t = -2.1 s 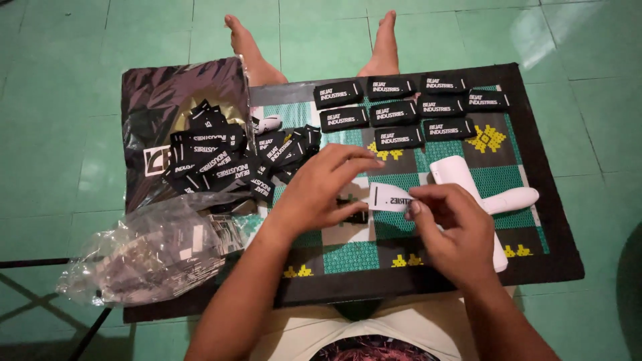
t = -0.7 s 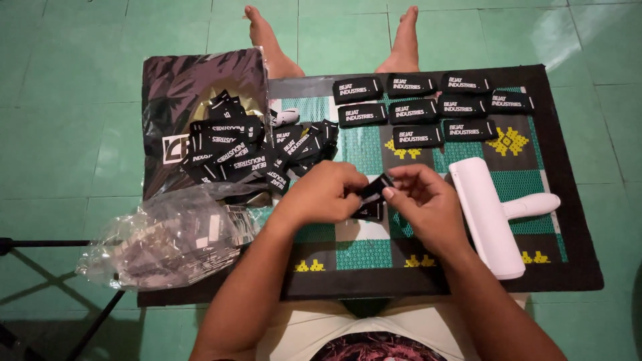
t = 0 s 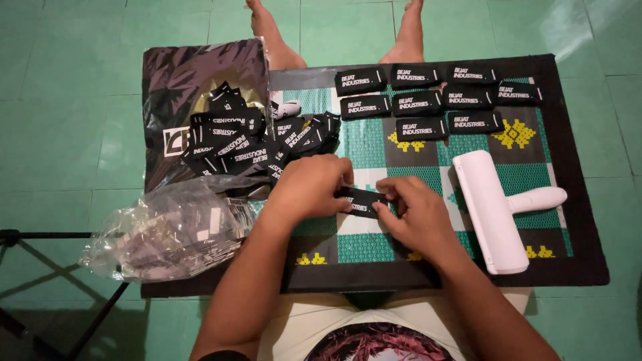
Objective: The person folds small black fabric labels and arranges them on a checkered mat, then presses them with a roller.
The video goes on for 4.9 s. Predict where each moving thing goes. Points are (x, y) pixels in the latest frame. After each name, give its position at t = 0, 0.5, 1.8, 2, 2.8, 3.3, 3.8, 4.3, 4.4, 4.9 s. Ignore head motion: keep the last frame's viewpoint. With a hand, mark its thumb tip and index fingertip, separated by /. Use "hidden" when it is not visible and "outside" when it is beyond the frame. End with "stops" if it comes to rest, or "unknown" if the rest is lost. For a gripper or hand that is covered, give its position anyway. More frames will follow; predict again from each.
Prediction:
black fabric label with white lettering: (361, 203) (362, 204) (369, 207) (375, 203) stops
left hand: (347, 206)/(344, 185) (348, 212)/(348, 185) (365, 211)/(365, 197) (366, 211)/(369, 196) (375, 210)/(379, 192) (373, 208)/(375, 186) (371, 206)/(372, 189) (371, 206)/(374, 191) (372, 206)/(373, 191) (364, 198)/(369, 190)
right hand: (378, 205)/(380, 186) (378, 207)/(379, 191) (396, 201)/(389, 189) (390, 212)/(392, 185) (392, 210)/(394, 182) (393, 212)/(395, 183) (395, 211)/(395, 185) (397, 206)/(395, 188) stops

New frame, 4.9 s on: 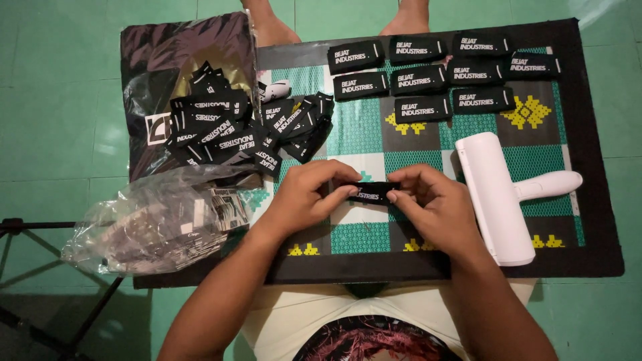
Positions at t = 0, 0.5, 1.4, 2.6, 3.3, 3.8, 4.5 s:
black fabric label with white lettering: hidden hidden hidden (300, 153) (252, 146) (255, 145) (305, 154)
black fabric label with white lettering: hidden hidden hidden hidden hidden (306, 131) (343, 133)
left hand: (356, 187)/(362, 179) (354, 186)/(361, 181) (309, 157)/(312, 153) (295, 141)/(286, 124) (242, 145)/(245, 140) (243, 146)/(246, 141) (299, 145)/(293, 139)
right hand: (392, 194)/(390, 176) (395, 188)/(389, 176) (379, 178)/(381, 164) (306, 126)/(295, 106) (306, 125)/(316, 127) (315, 125)/(318, 126) (358, 139)/(348, 129)

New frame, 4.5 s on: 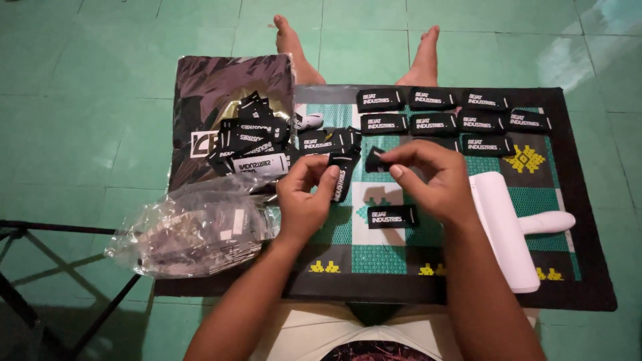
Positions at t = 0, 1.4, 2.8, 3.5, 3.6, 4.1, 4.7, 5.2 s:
black fabric label with white lettering: (340, 176) (374, 193) (387, 197) (390, 199) (391, 198) (393, 197) (399, 207) (395, 208)
black fabric label with white lettering: (379, 160) (382, 189) hidden hidden hidden hidden hidden hidden
left hand: (335, 168)/(331, 163) (376, 208)/(369, 185) (380, 201)/(384, 190) (384, 203)/(390, 190) (384, 202)/(390, 189) (382, 203)/(391, 195) (382, 207)/(390, 199) (381, 203)/(386, 190)
right hand: (392, 166)/(384, 157) (384, 188)/(383, 169) (465, 359)/outside (504, 316)/(510, 322) (512, 307)/(518, 315) (536, 290)/(559, 310) (404, 216)/(411, 166) (413, 206)/(412, 187)

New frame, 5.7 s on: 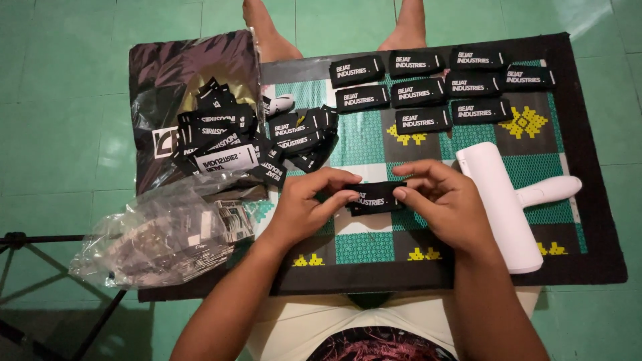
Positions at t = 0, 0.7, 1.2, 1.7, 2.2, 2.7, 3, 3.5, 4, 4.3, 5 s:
left hand: (359, 193)/(360, 176) (358, 195)/(357, 178) (370, 208)/(365, 178) (364, 198)/(363, 182) (357, 193)/(360, 186) (359, 198)/(361, 192) (358, 198)/(360, 191) (366, 228)/(362, 186) (362, 217)/(360, 199) (361, 216)/(357, 201) (372, 213)/(366, 201)
right hand: (400, 193)/(398, 168) (396, 203)/(393, 174) (393, 200)/(389, 176) (394, 196)/(387, 176) (401, 187)/(392, 176) (395, 190)/(388, 183) (395, 192)/(387, 182) (394, 217)/(387, 181) (393, 211)/(385, 186) (399, 211)/(393, 185) (405, 212)/(402, 170)

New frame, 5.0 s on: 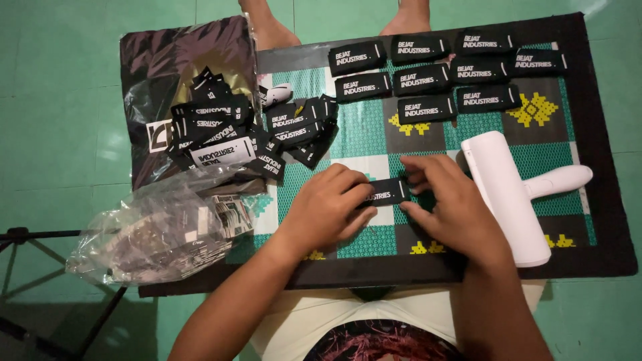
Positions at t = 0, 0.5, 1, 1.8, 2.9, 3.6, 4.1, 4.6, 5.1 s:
black fabric label with white lettering: hidden hidden hidden hidden (312, 137) (281, 136) (273, 131) (275, 137) (366, 159)
black fabric label with white reverse side: hidden hidden hidden hidden hidden hidden hidden (322, 132) (382, 134)
left hand: (375, 207)/(369, 194) (376, 205)/(370, 193) (365, 211)/(359, 183) (332, 171)/(327, 159) (290, 148)/(295, 134) (292, 145)/(268, 129) (267, 143)/(261, 126) (267, 145)/(262, 128) (342, 176)/(355, 162)
right hand: (409, 205)/(406, 161) (409, 204)/(404, 160) (412, 206)/(404, 167) (393, 188)/(386, 153) (346, 123)/(335, 122) (338, 126)/(325, 110) (316, 133)/(314, 132) (355, 123)/(342, 119) (409, 155)/(402, 134)

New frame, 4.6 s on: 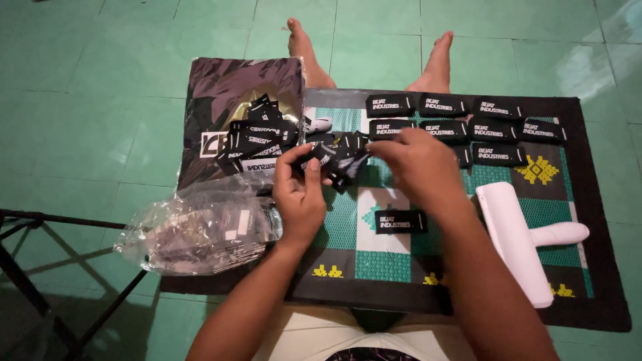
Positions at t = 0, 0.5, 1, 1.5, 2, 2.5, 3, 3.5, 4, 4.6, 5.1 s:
black fabric label with white lettering: (319, 157) (396, 187) (383, 189) (355, 162) (352, 168) (388, 208) (401, 217) (400, 227) stops
black fabric label with white reverse side: (354, 160) (409, 169) (388, 172) (360, 149) (339, 132) stops
left hand: (311, 163)/(309, 148) (374, 198)/(385, 188) (371, 192)/(375, 180) (338, 170)/(344, 167) (340, 173)/(344, 169) (376, 203)/(381, 196) (399, 227)/(395, 218) (392, 227)/(389, 210) (393, 226)/(393, 204) (392, 219)/(394, 205) (392, 217)/(393, 204)
right hand: (386, 156)/(375, 152) (434, 188)/(429, 170) (405, 196)/(400, 179) (383, 195)/(387, 154) (380, 198)/(382, 160) (398, 214)/(404, 174) (415, 225)/(417, 201) (417, 239)/(416, 206) (418, 236)/(419, 209) (422, 230)/(419, 209) (423, 231)/(423, 210)

